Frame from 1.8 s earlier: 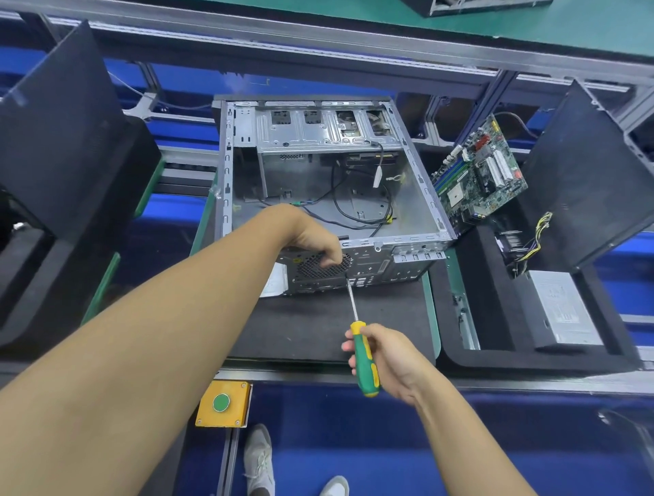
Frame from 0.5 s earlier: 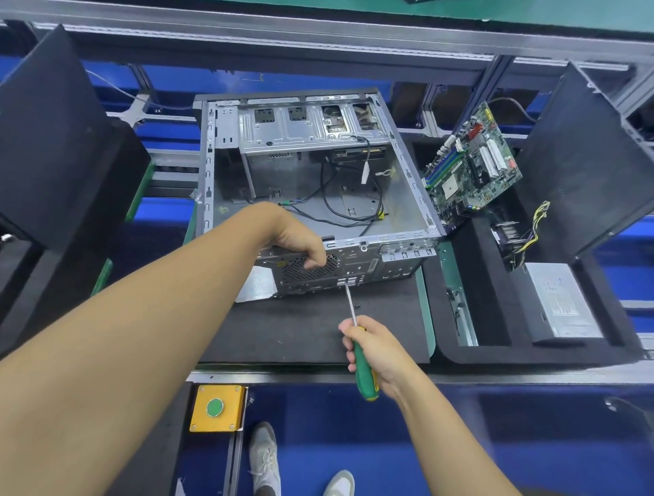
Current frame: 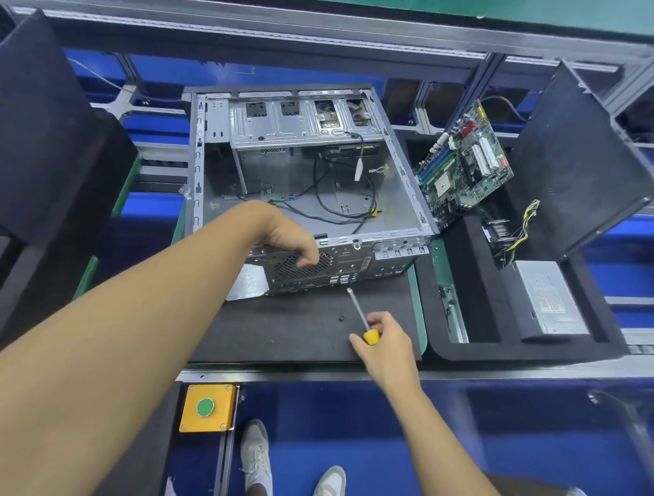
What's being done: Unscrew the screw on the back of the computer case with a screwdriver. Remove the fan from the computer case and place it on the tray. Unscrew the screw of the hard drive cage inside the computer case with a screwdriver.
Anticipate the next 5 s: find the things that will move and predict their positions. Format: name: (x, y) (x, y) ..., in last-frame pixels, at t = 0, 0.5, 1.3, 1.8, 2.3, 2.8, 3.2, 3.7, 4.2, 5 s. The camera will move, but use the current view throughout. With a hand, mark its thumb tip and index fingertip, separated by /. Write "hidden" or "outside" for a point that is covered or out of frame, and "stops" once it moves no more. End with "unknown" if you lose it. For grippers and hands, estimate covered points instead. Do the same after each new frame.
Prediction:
green and yellow screwdriver: (371, 335) (347, 319) (503, 314) (426, 200) (517, 160) (567, 182) (644, 125) (490, 225) (452, 246) (418, 157)
black case fan: (301, 266) (304, 268) (302, 263) (303, 183) (460, 134) (523, 175) (604, 109) (475, 222) (438, 245) hidden
left hand: (300, 269)/(292, 254) (297, 269)/(292, 255) (333, 233)/(306, 267) (334, 148)/(322, 198) (446, 134)/(452, 138) (510, 168)/(512, 162) (492, 194)/(466, 181) (448, 202)/(447, 200) (454, 181)/(457, 179) (429, 117)/(431, 117)
right hand: (353, 333)/(365, 324) (347, 314)/(350, 321) (482, 306)/(479, 308) (389, 191)/(390, 182) (475, 135)/(478, 140) (543, 177)/(547, 187) (613, 114)/(617, 125) (475, 225)/(482, 230) (446, 250)/(452, 258) (406, 154)/(396, 130)

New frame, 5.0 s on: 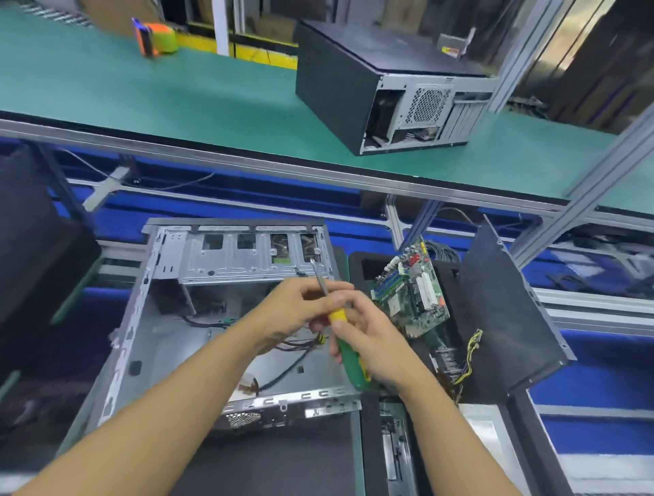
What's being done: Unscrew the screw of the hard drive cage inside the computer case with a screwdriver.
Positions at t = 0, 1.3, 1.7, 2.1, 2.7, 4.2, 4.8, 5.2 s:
green and yellow screwdriver: (341, 327) (321, 292) (344, 268) (324, 256) (291, 247) (271, 239) stops
left hand: (349, 296)/(355, 289) (286, 375)/(298, 381) (284, 285)/(292, 273) (281, 293)/(289, 276) (254, 282)/(272, 280) (288, 263)/(266, 252) (285, 259)/(275, 243) (291, 261)/(274, 247)
right hand: (331, 322)/(324, 298) (335, 289)/(340, 280) (354, 247)/(364, 247) (320, 237)/(333, 237) (287, 230)/(301, 229) (256, 220)/(269, 212) (264, 223)/(258, 203) (251, 215)/(279, 215)

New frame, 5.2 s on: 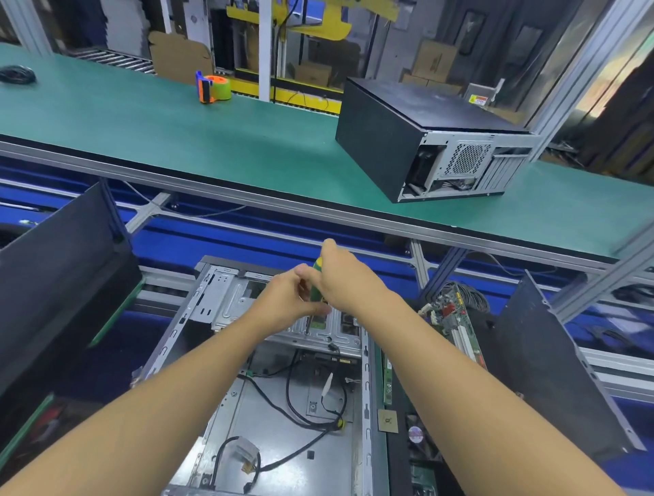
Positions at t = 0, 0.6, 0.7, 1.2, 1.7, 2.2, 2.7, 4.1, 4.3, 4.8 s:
green and yellow screwdriver: (316, 287) (320, 288) (320, 289) (316, 286) (318, 289) (320, 288) (318, 286) (332, 295) (382, 283) (513, 398)
left hand: (332, 310)/(315, 295) (329, 311)/(319, 293) (330, 308)/(328, 295) (329, 311)/(318, 290) (321, 308)/(318, 293) (316, 306)/(321, 295) (314, 309)/(318, 297) (314, 333)/(310, 334) (330, 339)/(330, 340) outside/(450, 493)
right hand: (299, 264)/(325, 265) (303, 260)/(329, 266) (306, 263)/(324, 267) (303, 257)/(330, 264) (301, 263)/(303, 269) (309, 279)/(305, 269) (315, 282)/(311, 268) (330, 275)/(332, 265) (389, 263)/(392, 255) (519, 380)/(522, 375)

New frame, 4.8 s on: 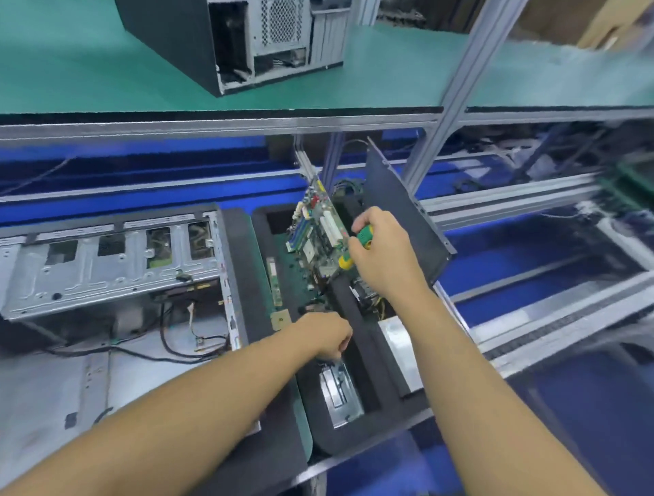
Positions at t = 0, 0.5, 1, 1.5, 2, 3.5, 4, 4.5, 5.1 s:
green and yellow screwdriver: (353, 254) (303, 209) (212, 192) (210, 192) (205, 190) (193, 191) (196, 188) (190, 188) (192, 192)
left hand: (334, 354)/(338, 350) (260, 260)/(272, 261) (193, 237)/(202, 225) (206, 234)/(210, 232) (206, 233)/(209, 232) (215, 212)/(200, 199) (206, 211)/(203, 193) (202, 208)/(202, 196) (205, 210)/(199, 201)
right hand: (354, 236)/(356, 231) (304, 184)/(314, 171) (214, 175)/(217, 166) (208, 168)/(211, 158) (199, 170)/(204, 159) (167, 177)/(181, 167) (189, 175)/(172, 169) (188, 179)/(157, 168) (189, 182)/(162, 168)

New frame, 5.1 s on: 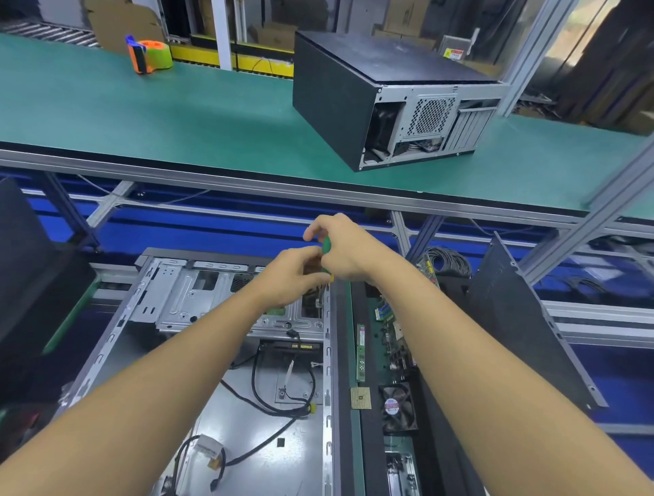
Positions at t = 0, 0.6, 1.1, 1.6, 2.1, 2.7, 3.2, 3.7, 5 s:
green and yellow screwdriver: (326, 262) (326, 261) (328, 262) (325, 264) (326, 260) (329, 261) (325, 260) (326, 263) (366, 248)
left hand: (329, 279)/(329, 272) (333, 282)/(328, 264) (328, 278)/(328, 266) (321, 280)/(331, 259) (331, 283)/(333, 268) (327, 277)/(332, 260) (334, 281)/(333, 269) (335, 282)/(333, 271) (319, 290)/(319, 289)
right hand: (327, 255)/(308, 237) (323, 249)/(316, 244) (321, 252)/(314, 240) (325, 255)/(312, 239) (326, 248)/(321, 236) (332, 255)/(317, 244) (322, 244)/(319, 233) (323, 248)/(325, 236) (378, 242)/(367, 217)

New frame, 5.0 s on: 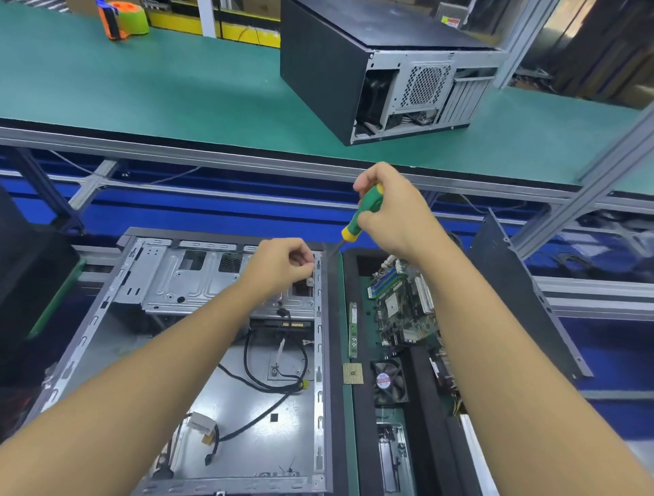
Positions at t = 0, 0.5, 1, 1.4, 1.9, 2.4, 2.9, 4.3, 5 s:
green and yellow screwdriver: (357, 223) (429, 309) (440, 319) (336, 256) (332, 261) (322, 260) (316, 259) (316, 258) (320, 263)
left hand: (310, 268)/(310, 267) (413, 425)/(415, 428) (411, 374)/(410, 380) (281, 296)/(289, 292) (307, 294)/(312, 296) (308, 294)/(312, 294) (309, 298)/(308, 300) (332, 278)/(315, 264) (333, 283)/(328, 272)
right hand: (369, 217)/(358, 191) (429, 302)/(425, 287) (439, 304)/(442, 288) (341, 230)/(348, 208) (336, 236)/(337, 217) (319, 237)/(320, 216) (294, 251)/(318, 235) (301, 238)/(314, 224) (306, 243)/(318, 237)

